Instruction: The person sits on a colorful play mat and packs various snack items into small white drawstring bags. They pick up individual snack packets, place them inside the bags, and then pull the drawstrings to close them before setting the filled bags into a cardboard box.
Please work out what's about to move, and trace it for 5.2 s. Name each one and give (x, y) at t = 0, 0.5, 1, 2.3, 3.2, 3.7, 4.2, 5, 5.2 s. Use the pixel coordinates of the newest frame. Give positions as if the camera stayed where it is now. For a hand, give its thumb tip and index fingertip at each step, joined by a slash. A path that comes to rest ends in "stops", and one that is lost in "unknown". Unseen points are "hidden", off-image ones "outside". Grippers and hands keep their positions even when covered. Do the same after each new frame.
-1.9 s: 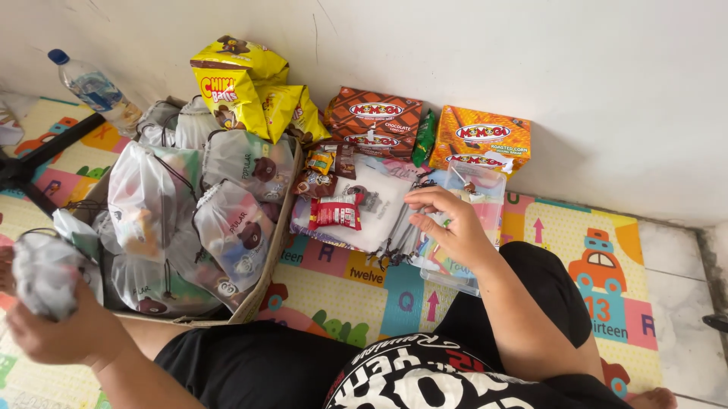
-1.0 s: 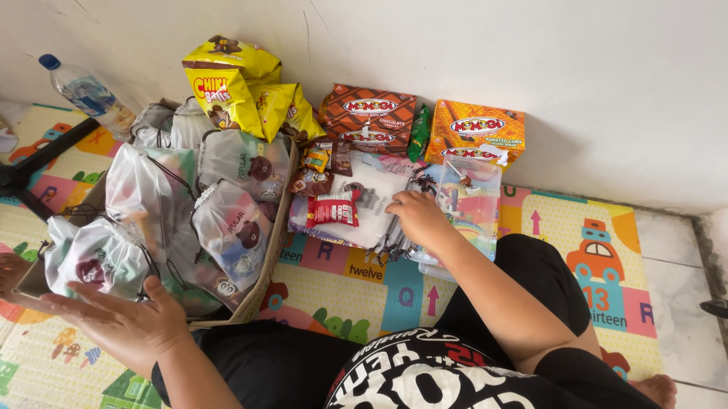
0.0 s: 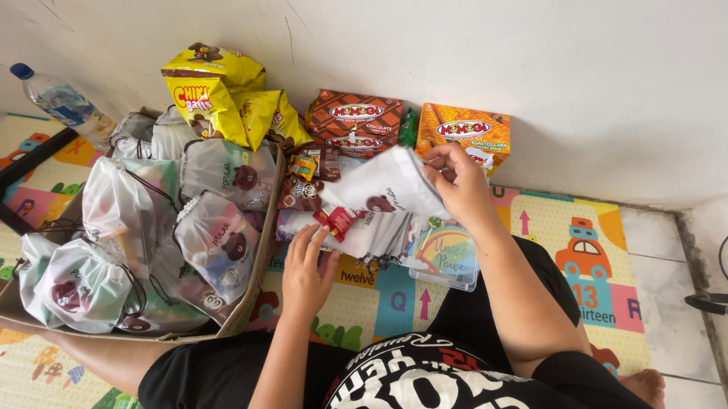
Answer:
white drawstring bag with bear print: (387, 190) (366, 220) (348, 241) (300, 246) (367, 195) (357, 178) (373, 196) (391, 216) (387, 219)
red snack packet: (337, 220) (337, 220) (337, 220) (396, 178) (395, 200) (388, 210) (354, 203) (373, 225) (367, 228)
left hand: (338, 252)/(328, 228) (353, 235)/(331, 200) (319, 261)/(334, 243) (282, 253)/(279, 222) (337, 210)/(332, 176) (357, 211)/(364, 181) (426, 247)/(437, 219) (340, 228)/(355, 231) (324, 217)/(345, 221)
right hand: (424, 169)/(426, 157) (375, 241)/(360, 224) (363, 241)/(361, 220) (403, 181)/(405, 159) (397, 215)/(415, 186) (378, 223)/(391, 209) (393, 219)/(394, 224) (432, 267)/(433, 261) (442, 284)/(441, 276)

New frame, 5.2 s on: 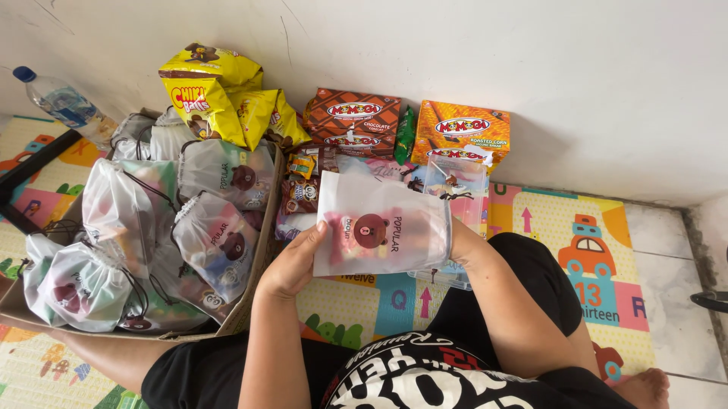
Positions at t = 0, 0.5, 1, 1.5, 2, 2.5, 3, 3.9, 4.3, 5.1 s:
white drawstring bag with bear print: (381, 226) (386, 233) (379, 238) (373, 249) (348, 261) (232, 272) (245, 269) (240, 266) (271, 253) (286, 243)
red snack packet: (364, 233) (368, 243) (360, 250) (353, 258) hidden hidden hidden hidden hidden hidden
brown panda snack packet: (300, 195) (300, 195) (300, 195) (300, 195) (300, 195) (300, 195) (304, 198) (359, 212) (365, 214) (383, 186)
left hand: (321, 221)/(343, 225) (325, 220)/(337, 216) (366, 259)/(357, 240) (359, 263)/(347, 253) (337, 285)/(330, 275) (219, 312)/(218, 300) (234, 306)/(237, 294) (230, 301)/(230, 288) (263, 287)/(261, 264) (279, 274)/(280, 264)
right hand: (441, 287)/(440, 279) (407, 261)/(403, 246) (387, 252)/(377, 233) (383, 248)/(371, 237) (368, 255)/(365, 253) (337, 207)/(333, 198) (312, 210)/(323, 201) (384, 199)/(382, 185) (356, 261)/(351, 207) (391, 201)/(406, 162)

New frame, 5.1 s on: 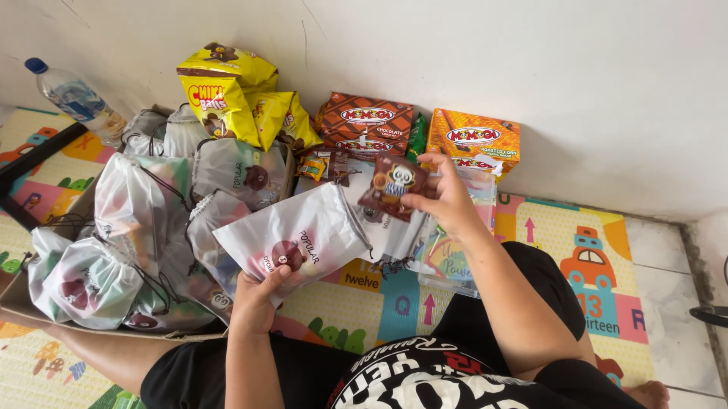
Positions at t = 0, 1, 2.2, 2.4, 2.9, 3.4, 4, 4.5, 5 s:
white drawstring bag with bear print: (296, 239) (347, 241) (336, 245) (329, 248) (286, 260) (281, 259) (290, 236) (287, 242) (320, 233)
brown panda snack packet: (394, 186) (345, 235) (308, 245) (299, 247) (246, 263) (241, 262) (250, 235) (247, 242) (286, 229)
small orange and green snack packet: hidden hidden hidden hidden hidden hidden (343, 114) (372, 119) (385, 200)
brown Momogi chocolate box: (366, 126) (366, 126) (366, 126) (366, 126) (366, 126) (380, 120) (357, 157) (375, 161) (375, 161)
left hand: (289, 269)/(289, 259) (367, 274)/(343, 248) (323, 263)/(321, 255) (314, 266)/(314, 257) (262, 282)/(256, 258) (256, 282)/(253, 261) (268, 260)/(264, 240) (267, 264)/(262, 245) (301, 245)/(297, 235)
right hand: (403, 200)/(419, 162) (390, 267)/(382, 254) (383, 260)/(392, 259) (376, 259)/(384, 261) (333, 140)/(335, 145) (309, 114)/(321, 122) (377, 126)/(367, 118) (388, 156)/(391, 133) (406, 194)/(407, 188)

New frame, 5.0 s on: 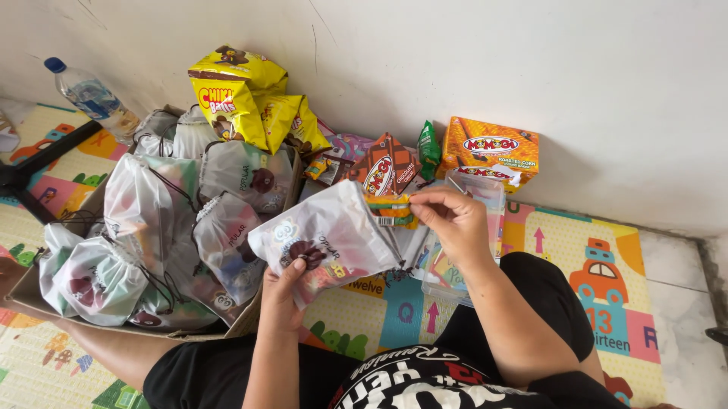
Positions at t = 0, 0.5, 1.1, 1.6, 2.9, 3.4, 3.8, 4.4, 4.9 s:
white drawstring bag with bear print: (324, 241) (344, 252) (348, 263) (279, 262) (323, 250) (365, 238) (393, 212) (393, 224) (375, 235)
brown panda snack packet: (290, 235) (315, 247) (324, 253) hidden (290, 249) (343, 232) hidden hidden hidden
small orange and green snack packet: (390, 210) (369, 222) hidden hidden hidden hidden hidden hidden hidden
brown Momogi chocolate box: (384, 170) (384, 170) (384, 170) (363, 188) (381, 126) stops
left hand: (304, 253)/(301, 243) (328, 271)/(327, 263) (344, 284)/(334, 264) (258, 287)/(248, 250) (308, 270)/(303, 243) (360, 248)/(349, 230) (402, 247)/(416, 239) (401, 280)/(387, 239) (384, 273)/(357, 258)
right hand: (412, 205)/(413, 199) (401, 225)/(399, 219) (392, 251)/(369, 258) (394, 192)/(345, 162) (386, 231)/(380, 218) (417, 229)/(416, 234) (407, 233)/(421, 187) (409, 250)/(415, 212) (471, 199)/(465, 194)

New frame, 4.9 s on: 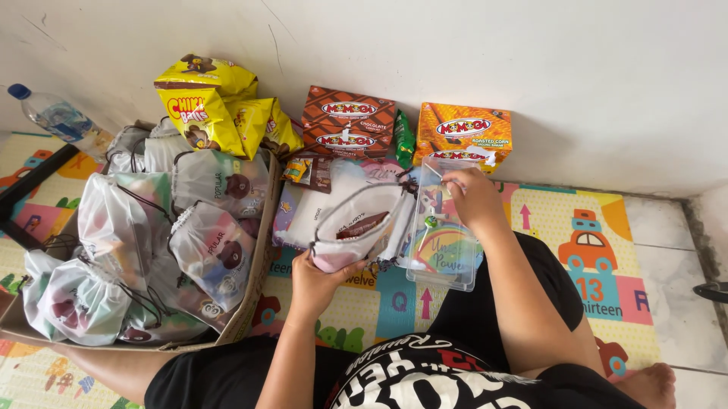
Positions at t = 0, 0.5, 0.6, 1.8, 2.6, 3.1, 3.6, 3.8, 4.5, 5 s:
white drawstring bag with bear print: (355, 231) (367, 244) (367, 243) (368, 226) (373, 227) (382, 216) (385, 222) (377, 225) (360, 270) (145, 154)
red snack packet: (361, 227) (362, 246) (364, 244) hidden hidden hidden hidden hidden hidden hidden
green lollipop: (431, 222) (443, 216) (453, 187) hidden hidden hidden hidden hidden hidden hidden
left hand: (366, 267)/(340, 256) (365, 269)/(351, 244) (360, 268)/(347, 241) (384, 257)/(364, 245) (330, 204)/(336, 196) (290, 210)/(298, 206) (302, 218)/(310, 214) (331, 225)/(319, 203) (373, 289)/(349, 262) (147, 151)/(114, 146)
right hand: (449, 185)/(443, 181) (442, 223)/(436, 218) (451, 204)/(447, 188) (380, 217)/(388, 205) (417, 182)/(404, 190) (478, 163)/(460, 165) (388, 217)/(391, 182) (381, 216)/(389, 203) (354, 249)/(371, 245) (395, 229)/(390, 224)

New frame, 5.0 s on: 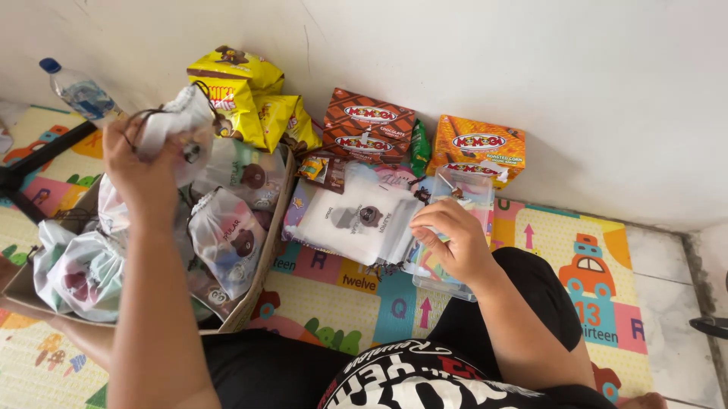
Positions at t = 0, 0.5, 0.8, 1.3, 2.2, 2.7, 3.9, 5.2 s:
white drawstring bag with bear print: (176, 136) (142, 124) (152, 132) stops
white drawstring bag with bear print: (358, 217) (358, 217) (358, 217) (358, 217) (358, 217) (365, 213) (394, 207) (371, 242)
left hand: (179, 133)/(149, 125) (124, 138)/(52, 97) (171, 139)/(165, 135) (155, 145)/(159, 143) (388, 262)/(387, 236) (400, 266)/(395, 248) (384, 244)/(387, 241) (331, 242)/(325, 233)
right hand: (416, 230)/(411, 226) (403, 234)/(403, 231) (400, 235)/(400, 231) (395, 238)/(395, 234) (402, 235)/(403, 229) (407, 236)/(408, 230) (416, 216)/(408, 203) (417, 217)/(432, 220)

